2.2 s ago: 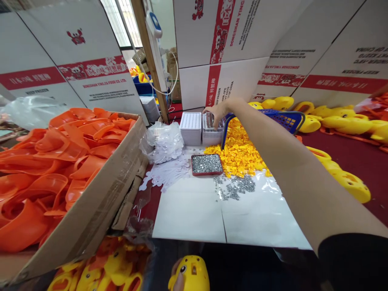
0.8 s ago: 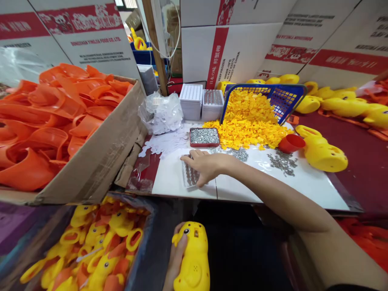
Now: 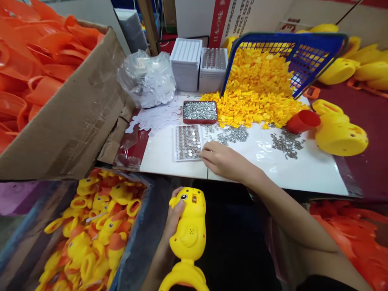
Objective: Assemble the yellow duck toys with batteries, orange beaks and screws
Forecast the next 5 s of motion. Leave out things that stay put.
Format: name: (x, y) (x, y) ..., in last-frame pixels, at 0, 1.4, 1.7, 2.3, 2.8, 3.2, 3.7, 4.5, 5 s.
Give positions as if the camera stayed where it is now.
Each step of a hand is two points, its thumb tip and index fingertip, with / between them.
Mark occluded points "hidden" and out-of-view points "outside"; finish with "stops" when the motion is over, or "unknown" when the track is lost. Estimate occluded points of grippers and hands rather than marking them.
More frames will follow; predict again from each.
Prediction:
yellow duck toy: (190, 230) (194, 223) (197, 223) (197, 223) (192, 221) (200, 219) (231, 227) (262, 177) (255, 169)
left hand: (183, 197)/(182, 189) (186, 195)/(183, 187) (188, 199)/(183, 187) (190, 197)/(184, 187) (184, 197)/(178, 186) (197, 198)/(182, 186) (223, 205)/(203, 180) (241, 155)/(239, 172) (234, 147)/(231, 164)
right hand: (202, 159)/(200, 162) (199, 160)/(195, 165) (201, 196)/(201, 201) (201, 157)/(196, 158) (198, 187)/(195, 192) (208, 197)/(204, 203) (231, 202)/(220, 180) (273, 153)/(265, 145) (266, 126)/(260, 128)

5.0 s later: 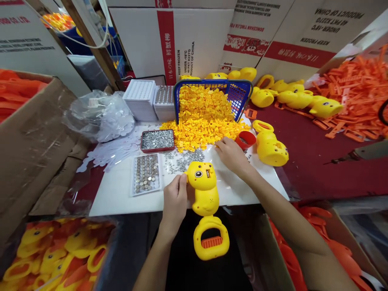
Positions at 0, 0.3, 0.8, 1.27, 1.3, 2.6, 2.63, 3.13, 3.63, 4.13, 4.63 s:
yellow duck toy: (205, 192) (205, 192) (209, 204) (207, 204) (207, 204) (212, 209) (213, 209) (211, 205) (214, 204) (234, 210) (232, 209)
electric screwdriver: (370, 152) (370, 152) (370, 152) (370, 152) (370, 152) (370, 152) (370, 152) (370, 152) (370, 152) outside (387, 188)
small yellow battery cover: hidden (217, 167) (219, 175) (209, 187) (208, 186) (213, 190) (214, 190) hidden hidden hidden hidden
left hand: (184, 174)/(185, 190) (191, 179)/(186, 165) (211, 194)/(208, 179) (210, 196)/(205, 176) (209, 196)/(204, 176) (212, 193)/(216, 185) (212, 194)/(215, 185) (212, 191)/(217, 189) (212, 182)/(217, 180) (239, 194)/(242, 196) (238, 193)/(241, 194)
right hand: (217, 147)/(214, 149) (222, 163)/(215, 161) (222, 177)/(218, 175) (216, 196)/(207, 191) (216, 197)/(206, 191) (217, 190)/(216, 193) (216, 192)/(215, 194) (246, 190)/(235, 180) outside/(360, 135) (382, 191)/(353, 171) (328, 182)/(328, 188)

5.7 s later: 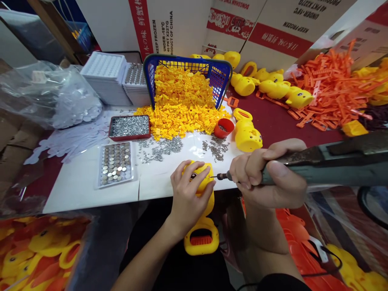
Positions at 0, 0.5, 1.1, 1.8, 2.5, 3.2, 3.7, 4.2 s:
yellow duck toy: (204, 196) (202, 195) (203, 198) (205, 201) (201, 198) (172, 248) (166, 247) (169, 232)
electric screwdriver: hidden hidden hidden outside (343, 160) stops
orange lower beak: hidden hidden hidden hidden hidden (212, 226) (206, 236) (200, 235)
left hand: (211, 178)/(211, 171) (211, 179)/(211, 171) (211, 180)/(210, 172) (213, 187)/(220, 183) (214, 191)/(198, 162) (195, 242)/(194, 201) (191, 244)/(191, 208) (186, 251)/(180, 208)
right hand: (273, 165)/(281, 170) (263, 163)/(268, 170) (246, 194)/(254, 184) (339, 157)/(374, 157) (253, 219)/(253, 208) (214, 221)/(202, 220) (210, 228)/(191, 232) (203, 238)/(190, 202)

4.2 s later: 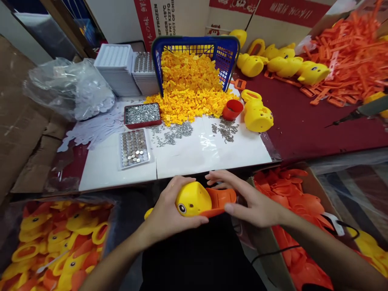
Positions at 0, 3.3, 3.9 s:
yellow duck toy: (189, 202) hidden (199, 158)
orange lower beak: (218, 200) hidden (214, 124)
left hand: (206, 216)/(196, 182) outside unknown

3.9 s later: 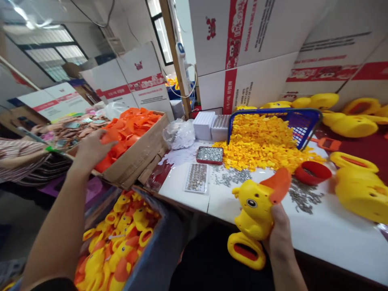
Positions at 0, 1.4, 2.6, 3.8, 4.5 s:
yellow duck toy: (255, 214) (254, 221) (248, 222) (245, 223) (244, 221)
orange lower beak: (278, 184) (263, 187) (253, 190) (250, 189) (250, 189)
orange upper beak: hidden (240, 204) (226, 186) (226, 188) (222, 189)
right hand: (273, 200)/(259, 187) (261, 206)/(246, 191) (254, 209)/(239, 191) (248, 207)/(238, 191) (247, 205)/(238, 192)

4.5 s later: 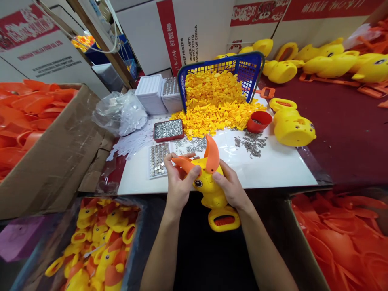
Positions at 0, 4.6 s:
yellow duck toy: (210, 188) (237, 168)
orange lower beak: (212, 154) (268, 149)
orange upper beak: (184, 165) (282, 170)
left hand: (199, 165)/(178, 158) (185, 149)/(188, 147)

